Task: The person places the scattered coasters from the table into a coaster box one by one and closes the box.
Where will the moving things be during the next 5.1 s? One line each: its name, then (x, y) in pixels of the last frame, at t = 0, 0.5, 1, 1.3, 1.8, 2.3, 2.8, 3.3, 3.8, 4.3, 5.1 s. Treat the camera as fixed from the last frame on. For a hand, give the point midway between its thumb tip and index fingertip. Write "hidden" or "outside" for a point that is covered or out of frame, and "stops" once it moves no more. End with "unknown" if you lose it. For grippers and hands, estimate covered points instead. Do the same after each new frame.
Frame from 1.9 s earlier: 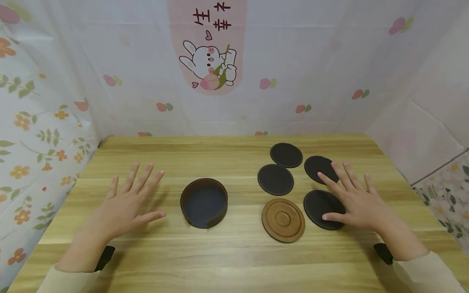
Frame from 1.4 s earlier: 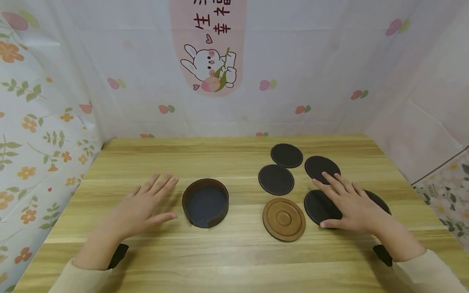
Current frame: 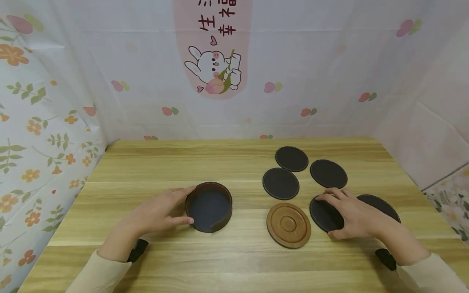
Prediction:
black round coaster: (330, 214) (332, 211) (321, 203) (314, 199) (293, 194) (263, 191) (236, 198) (222, 202) (214, 204) (206, 206) (208, 205)
right hand: (325, 218) (325, 214) (315, 205) (307, 201) (287, 196) (258, 196) (232, 203) (218, 206) (210, 210) (203, 214) (203, 210)

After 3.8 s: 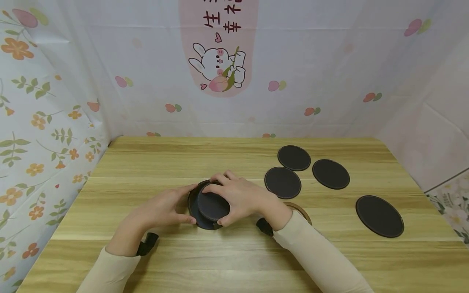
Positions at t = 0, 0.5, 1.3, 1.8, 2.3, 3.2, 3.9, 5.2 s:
black round coaster: (283, 182) (283, 182) (283, 182) (283, 182) (283, 182) (282, 183) (281, 182) (270, 181)
right hand: (212, 208) (205, 211) (205, 208) (219, 196) (254, 179) (277, 185) (276, 185) (266, 184)

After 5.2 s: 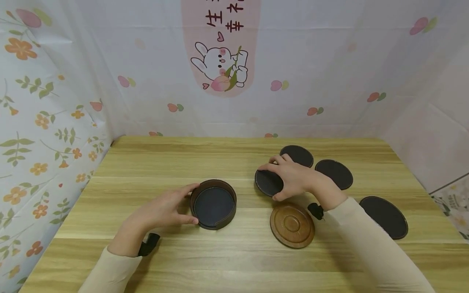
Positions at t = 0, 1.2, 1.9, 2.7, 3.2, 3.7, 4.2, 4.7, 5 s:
black round coaster: (273, 181) (229, 187) (212, 197) (210, 203) (212, 203) stops
right hand: (268, 184) (225, 192) (209, 201) (205, 209) (208, 208) (218, 201) (242, 179) (265, 171) (272, 166)

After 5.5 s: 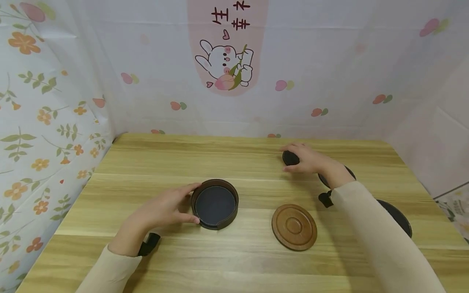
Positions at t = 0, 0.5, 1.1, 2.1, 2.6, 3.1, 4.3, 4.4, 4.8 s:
black round coaster: (298, 159) (298, 159) (298, 160) (300, 161) (298, 161) (294, 162) (260, 175) (257, 176) (242, 182)
right hand: (285, 159) (289, 160) (291, 161) (294, 161) (293, 161) (287, 163) (255, 180) (251, 181) (237, 189)

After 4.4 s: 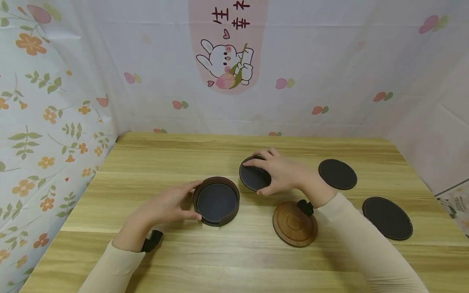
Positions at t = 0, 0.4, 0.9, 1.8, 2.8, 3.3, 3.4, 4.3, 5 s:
black round coaster: (257, 173) (243, 180) (224, 193) (214, 198) (216, 201) stops
right hand: (252, 179) (238, 186) (220, 199) (209, 207) (227, 196) (250, 182) (255, 180) (299, 166) (323, 167)

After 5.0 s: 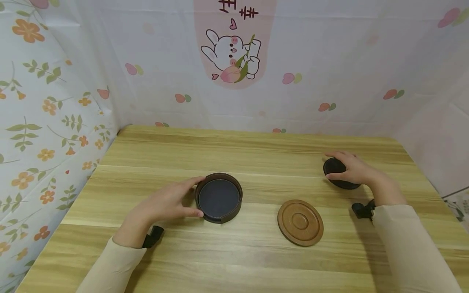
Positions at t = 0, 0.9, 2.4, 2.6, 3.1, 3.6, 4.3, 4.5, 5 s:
black round coaster: (341, 173) (341, 173) (339, 178) (335, 177) (324, 176) (311, 177) (280, 178) (271, 178) (253, 180)
right hand: (328, 166) (333, 171) (330, 179) (327, 178) (316, 177) (305, 178) (274, 181) (265, 182) (246, 185)

